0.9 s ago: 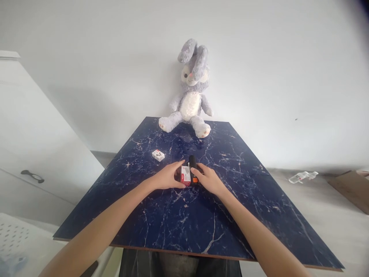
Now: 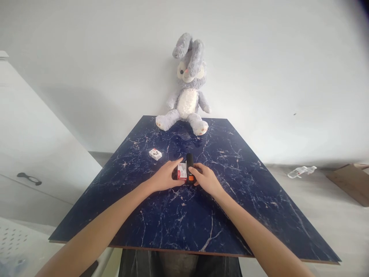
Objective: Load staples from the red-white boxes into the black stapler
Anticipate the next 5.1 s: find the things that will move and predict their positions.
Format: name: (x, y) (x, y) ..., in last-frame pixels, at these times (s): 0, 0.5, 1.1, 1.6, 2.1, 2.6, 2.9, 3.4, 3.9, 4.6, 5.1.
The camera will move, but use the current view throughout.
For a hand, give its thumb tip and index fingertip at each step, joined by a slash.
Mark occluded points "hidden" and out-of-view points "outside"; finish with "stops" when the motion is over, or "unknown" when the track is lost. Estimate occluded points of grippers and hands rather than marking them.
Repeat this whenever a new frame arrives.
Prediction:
black stapler with orange button: (190, 168) (190, 168) (190, 168) (190, 167) (190, 168) (212, 156) (238, 148) (243, 152) (243, 152) (243, 152) (242, 147)
red-white staple box: (182, 171) (182, 171) (182, 171) (182, 171) (181, 172) (207, 159) (234, 154) stops
red-white staple box: (182, 178) (182, 179) (182, 179) (182, 179) (181, 181) (209, 166) (236, 159) stops
small white printed box: (155, 154) (155, 154) (177, 156) (178, 155) (182, 160) (204, 150) (229, 146) stops
left hand: (184, 182)/(183, 157) (183, 180)/(182, 157) (174, 151)/(178, 152) (177, 154)/(182, 151) (175, 182)/(178, 153) (205, 172)/(202, 146) (233, 165)/(229, 141) (192, 157)/(192, 151) (184, 158)/(185, 155) (184, 158)/(185, 155) (181, 160)/(183, 163)
right hand: (191, 167)/(190, 167) (191, 167)/(190, 168) (191, 167)/(190, 167) (191, 167)/(191, 168) (192, 168)/(191, 167) (215, 156)/(211, 156) (243, 151)/(236, 152) (216, 150)/(216, 141) (193, 163)/(190, 158) (194, 163)/(191, 158) (236, 145)/(246, 138)

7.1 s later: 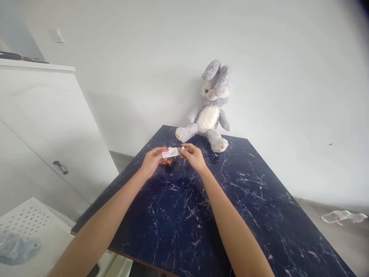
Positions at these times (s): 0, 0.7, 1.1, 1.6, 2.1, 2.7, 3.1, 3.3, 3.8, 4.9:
red-white staple box: (170, 153) (163, 153) (167, 154) (165, 150) (170, 151) (170, 152) (154, 153) (154, 151) (158, 156) (173, 156)
left hand: (168, 153)/(167, 150) (158, 147)/(160, 146) (162, 148)/(163, 148) (158, 147)/(159, 147) (163, 149)/(164, 148) (164, 148)/(168, 148) (149, 148)/(153, 151) (150, 147)/(153, 149) (152, 153)/(154, 153) (171, 155)/(173, 151)
right hand: (181, 150)/(180, 147) (176, 161)/(173, 158) (179, 157)/(178, 158) (187, 146)/(186, 148) (181, 150)/(179, 151) (177, 152)/(176, 154) (180, 158)/(178, 159) (181, 159)/(179, 158) (181, 164)/(180, 162) (183, 152)/(183, 151)

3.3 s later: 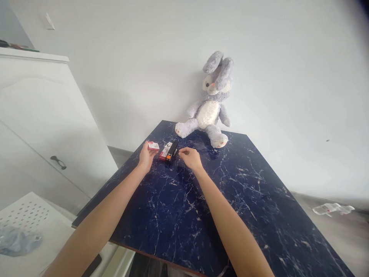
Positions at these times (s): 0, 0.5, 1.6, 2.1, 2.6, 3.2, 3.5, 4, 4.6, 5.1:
black stapler with orange button: (172, 152) (172, 152) hidden hidden hidden (166, 152) (169, 156) (180, 157) stops
red-white staple box: (153, 146) (158, 151) (173, 151) (174, 149) (174, 149) (164, 152) (165, 150) (165, 152) (160, 146) (172, 146)
left hand: (149, 142)/(153, 144) (151, 148)/(154, 148) (171, 150)/(173, 146) (168, 148)/(173, 146) (170, 150)/(173, 145) (160, 151)/(160, 153) (167, 153)/(168, 149) (170, 156)/(168, 148) (161, 148)/(160, 143) (169, 150)/(169, 145)
right hand: (180, 154)/(179, 153) (181, 159)/(180, 157) (183, 147)/(183, 146) (181, 146)/(181, 143) (182, 146)/(180, 146) (177, 153)/(171, 144) (185, 157)/(181, 150) (189, 160)/(186, 150) (197, 156)/(194, 154) (184, 143)/(186, 143)

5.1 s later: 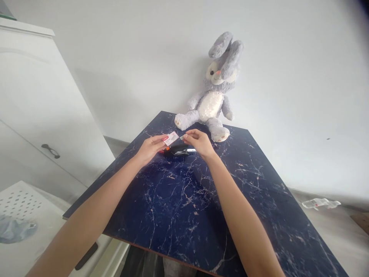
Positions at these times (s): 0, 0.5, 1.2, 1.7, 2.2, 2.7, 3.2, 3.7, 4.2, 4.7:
red-white staple box: (171, 138) (172, 142) (170, 139) (170, 139) (168, 138) (162, 143) (163, 144) (161, 148) (161, 150) (161, 161)
left hand: (167, 142)/(168, 137) (169, 144)/(169, 140) (163, 139)/(166, 135) (163, 140)/(166, 136) (163, 136)/(166, 134) (166, 148)/(165, 140) (169, 148)/(170, 142) (159, 143)/(162, 138) (161, 153)/(163, 152) (168, 142)/(171, 136)
right hand: (184, 136)/(186, 135) (181, 136)/(183, 136) (180, 136)/(179, 136) (180, 134)/(180, 134) (175, 138)/(172, 133) (193, 153)/(195, 145) (183, 157)/(191, 140) (184, 156)/(188, 143) (186, 155)/(189, 141) (182, 158)/(189, 139)

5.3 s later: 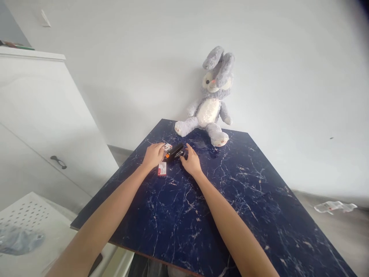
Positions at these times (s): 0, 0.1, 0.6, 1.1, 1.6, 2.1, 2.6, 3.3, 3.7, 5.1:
black stapler with orange button: (175, 152) (175, 152) (175, 152) (175, 152) (175, 152) (175, 152) (200, 167) (209, 175) (214, 178) (214, 178)
red-white staple box: (162, 168) (162, 168) (162, 168) (162, 168) (162, 168) (162, 168) (173, 185) (181, 186) (189, 179) (189, 169)
small white printed box: (168, 147) (168, 147) (168, 147) (168, 147) (168, 147) (168, 146) (195, 160) (204, 165) stops
left hand: (162, 146)/(166, 144) (162, 146)/(167, 143) (198, 186)/(204, 180) (197, 186)/(203, 180) (198, 186)/(203, 181) (166, 148)/(167, 142) (194, 173)/(200, 165) (180, 194)/(179, 186) (189, 187)/(195, 174) (187, 168)/(187, 165)
right hand: (183, 156)/(186, 143) (190, 158)/(192, 147) (205, 181)/(201, 174) (204, 183)/(199, 174) (204, 183)/(199, 174) (203, 183)/(199, 174) (205, 180)/(209, 160) (211, 180)/(213, 172) (229, 175)/(226, 168) (212, 179)/(205, 173)

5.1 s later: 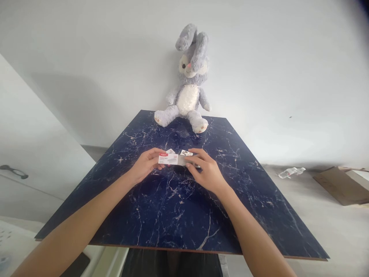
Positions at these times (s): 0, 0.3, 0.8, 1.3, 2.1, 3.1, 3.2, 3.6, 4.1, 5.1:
red-white staple box: (168, 158) (170, 162) (168, 155) (171, 157) (176, 177) stops
left hand: (165, 157)/(166, 155) (167, 159)/(168, 156) (161, 155)/(164, 151) (164, 158)/(167, 153) (171, 165)/(172, 159) (176, 163)/(177, 158) stops
right hand: (190, 164)/(183, 160) (190, 165)/(185, 167) (209, 150)/(208, 146) (195, 155)/(192, 153) (206, 149)/(205, 150) (210, 166)/(208, 164) (216, 163)/(215, 163) (208, 160)/(206, 159) (205, 163)/(203, 164) (198, 170)/(200, 155)

